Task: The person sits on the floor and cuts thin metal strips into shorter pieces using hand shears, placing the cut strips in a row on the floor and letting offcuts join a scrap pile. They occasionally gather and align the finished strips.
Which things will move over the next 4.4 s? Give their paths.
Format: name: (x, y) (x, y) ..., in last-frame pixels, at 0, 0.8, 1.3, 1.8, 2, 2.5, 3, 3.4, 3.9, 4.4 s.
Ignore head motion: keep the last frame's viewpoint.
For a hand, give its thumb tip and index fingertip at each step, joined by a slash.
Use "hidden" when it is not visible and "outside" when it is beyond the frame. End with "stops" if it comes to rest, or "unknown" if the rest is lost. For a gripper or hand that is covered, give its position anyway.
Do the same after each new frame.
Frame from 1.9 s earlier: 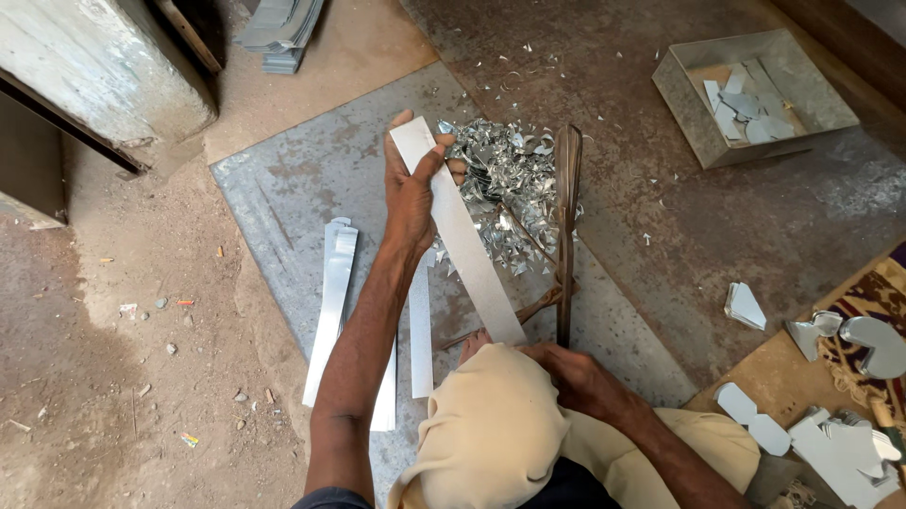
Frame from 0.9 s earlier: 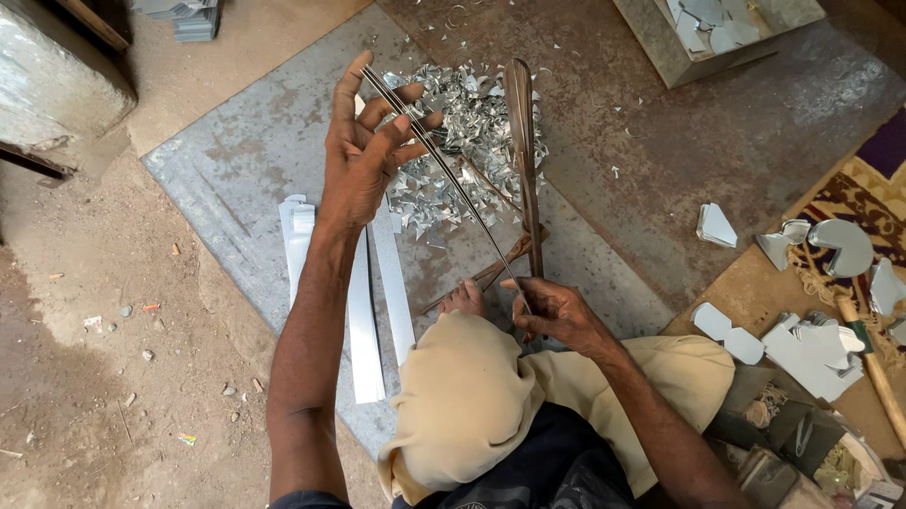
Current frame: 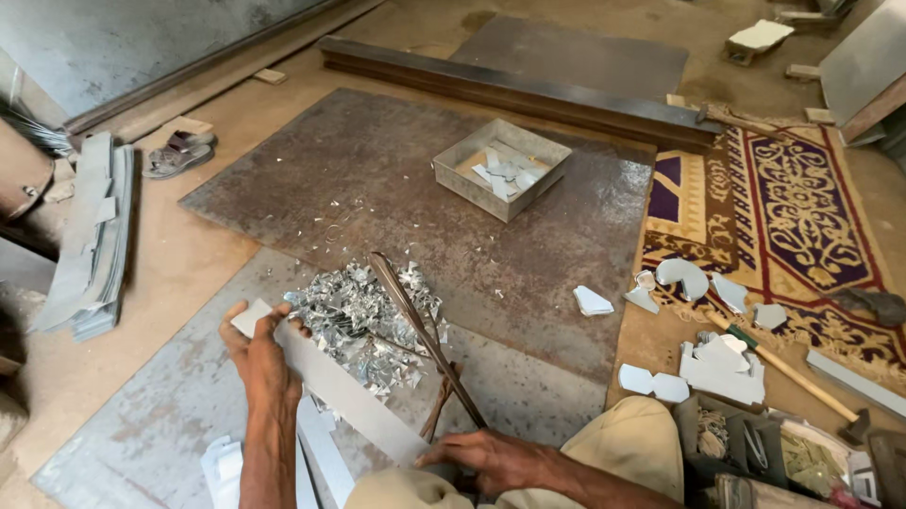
thin bundle of metal strips: (333, 385) (349, 349) (353, 324) (362, 405) (369, 408) (368, 400) (366, 421) (374, 414) (417, 420) (485, 421)
left hand: (272, 317)/(242, 305) (289, 281)/(320, 289) (383, 263)/(385, 284) (450, 370)/(445, 381) (455, 371)/(447, 385) (492, 382)/(477, 379) (484, 430)/(476, 435) (490, 428)/(479, 427) (496, 420)/(486, 418) (487, 422)/(473, 413)
right hand: (468, 489)/(420, 461) (455, 458)/(422, 430) (450, 407)/(454, 348) (470, 373)/(460, 338) (474, 378)/(468, 345) (669, 261)/(721, 157) outside (670, 359)/(658, 322) (661, 423)/(652, 405) (647, 392)/(654, 360)

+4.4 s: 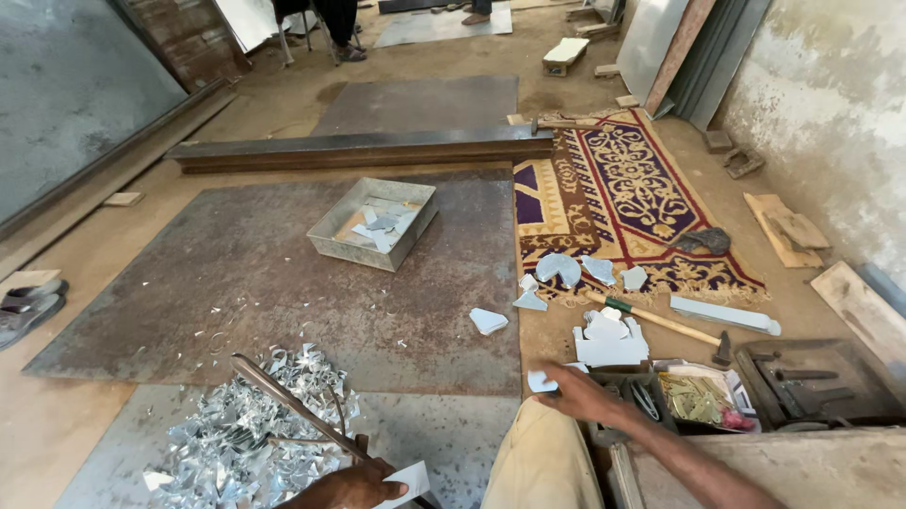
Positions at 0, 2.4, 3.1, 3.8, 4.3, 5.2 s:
thin bundle of metal strips: (401, 485) (421, 467) (412, 478) (294, 368) (298, 401) (293, 411)
left hand: (399, 486)/(390, 480) (415, 464)/(400, 460) (395, 475)/(385, 472) (240, 300)/(271, 312) (203, 301)/(220, 281) (222, 325)/(208, 293)
right hand: (533, 394)/(532, 362) (510, 470)/(499, 465) (509, 479)/(496, 455) (336, 461)/(337, 436) (365, 452)/(365, 465) (356, 448)/(362, 456)

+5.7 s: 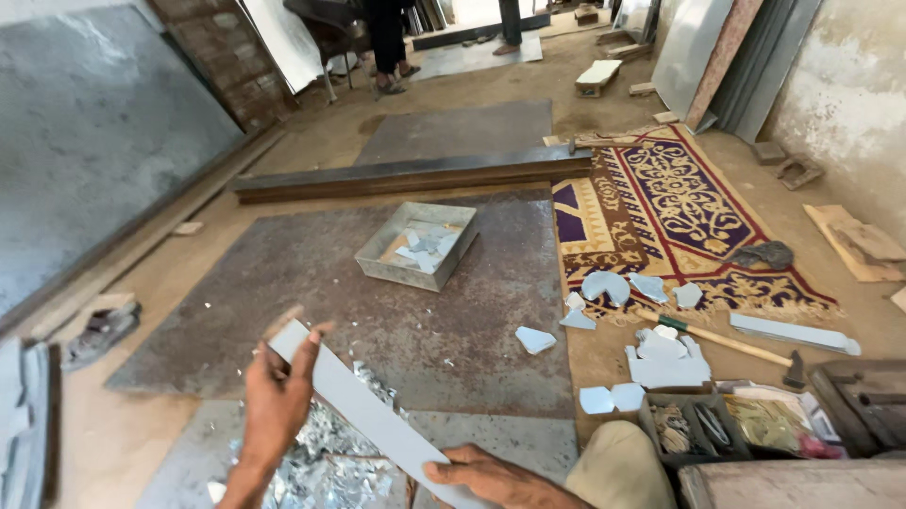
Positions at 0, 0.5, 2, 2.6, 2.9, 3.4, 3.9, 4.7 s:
thin bundle of metal strips: (371, 417) (366, 430) (332, 410) (370, 474) (368, 470) outside outside (306, 486)
left hand: (314, 339)/(304, 309) (338, 348)/(332, 312) (293, 333)/(320, 356) (382, 457)/(388, 472) (366, 503)/(385, 477) (312, 449)/(302, 458) (311, 442)/(304, 453) (318, 427)/(330, 448)
right hand: (433, 467)/(432, 474) (420, 484)/(424, 487) (367, 485)/(376, 462) (400, 459)/(386, 429) (397, 474)/(385, 425) (466, 508)/(466, 480) outside outside

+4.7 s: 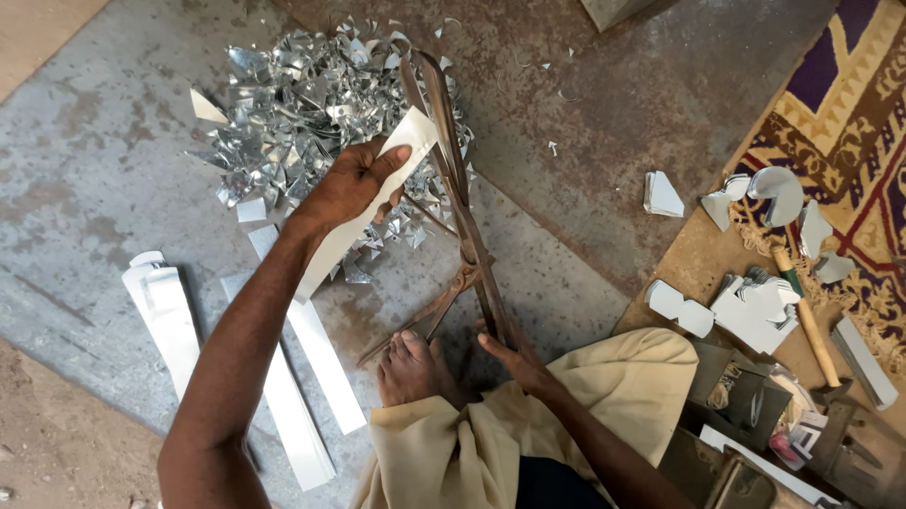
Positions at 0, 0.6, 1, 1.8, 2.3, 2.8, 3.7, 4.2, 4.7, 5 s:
thin bundle of metal strips: (361, 212) (349, 185) (323, 191) (271, 129) (286, 151) (326, 268) (262, 396) (155, 406) (146, 364) (114, 306)
left hand: (409, 149)/(405, 179) (406, 139)/(396, 166) (406, 148)/(401, 160) (400, 148)/(399, 137) (405, 162)/(397, 156) (369, 219)/(366, 223) (305, 396)/(263, 370) (219, 384)/(135, 403) (203, 342)/(136, 345) (410, 326)/(382, 293)
right hand: (482, 337)/(483, 321) (474, 321)/(482, 314) (482, 334)/(480, 320) (479, 329)/(480, 322) (499, 352)/(512, 381) (483, 329)/(494, 310) (307, 379)/(290, 357) (331, 407)/(335, 400) (325, 408)/(324, 392) (361, 360)/(363, 340)

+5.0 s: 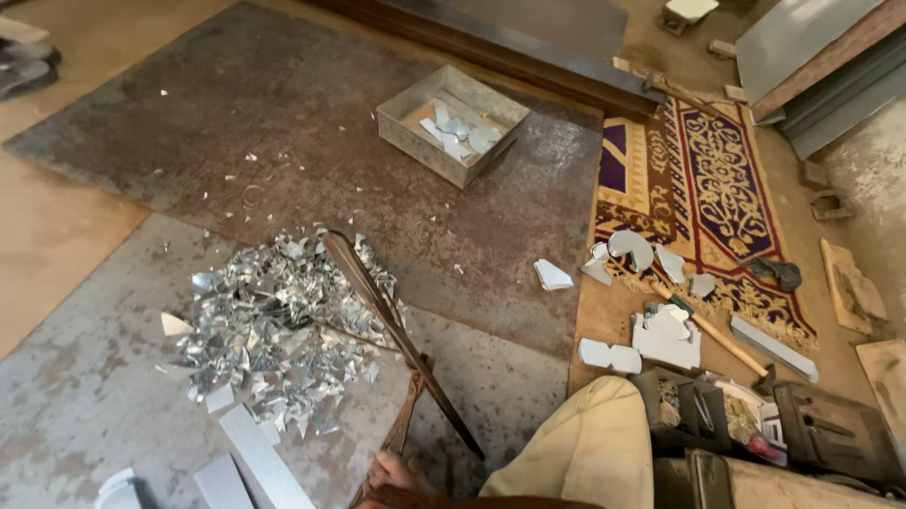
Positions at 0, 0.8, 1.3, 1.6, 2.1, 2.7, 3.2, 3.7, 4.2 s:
left hand: (389, 455)/(356, 432) (328, 382)/(286, 352) (625, 181)/(668, 41) (667, 223)/(712, 99) (657, 242)/(676, 132) (630, 276)/(636, 166) (614, 271)/(588, 171) (585, 290)/(592, 192) (475, 239)/(467, 261)
right hand: (347, 483)/(344, 466) (527, 225)/(549, 169) (686, 173)/(780, 77) (725, 200)/(799, 113) (735, 228)/(786, 152) (716, 284)/(739, 194) (641, 326)/(667, 227) (609, 300)/(625, 217) (531, 315)/(538, 309)

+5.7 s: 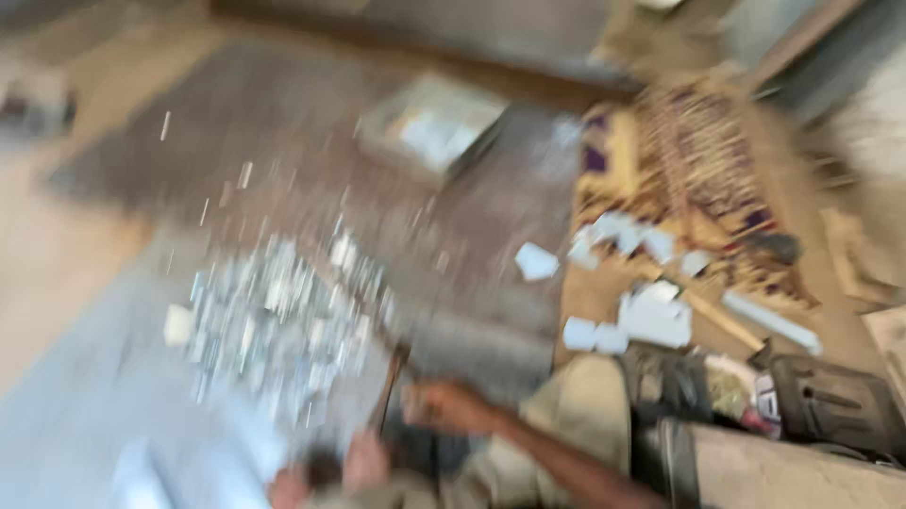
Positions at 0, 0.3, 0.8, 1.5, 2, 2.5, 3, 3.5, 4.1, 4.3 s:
single flat metal strip: (252, 431) (259, 475) (276, 481) (260, 463) (272, 460) (275, 463) (275, 463) (239, 461) (226, 478) (245, 463)
few flexible metal strips: hidden outside outside outside outside outside outside outside (170, 501) (217, 475)
left hand: (324, 459)/(314, 464) (291, 486)/(274, 485) (281, 480)/(254, 493) (246, 481)/(252, 475) outside outside outside outside/(184, 507) (204, 494)/(205, 479) (239, 478)/(249, 468)
right hand: (408, 421)/(415, 415) (378, 449)/(368, 429) (339, 477)/(329, 464) (285, 505)/(287, 499) (305, 501)/(306, 493) (302, 506)/(308, 499) (304, 503)/(304, 498) (279, 501)/(275, 495) outside/(252, 504) (274, 503)/(263, 494)

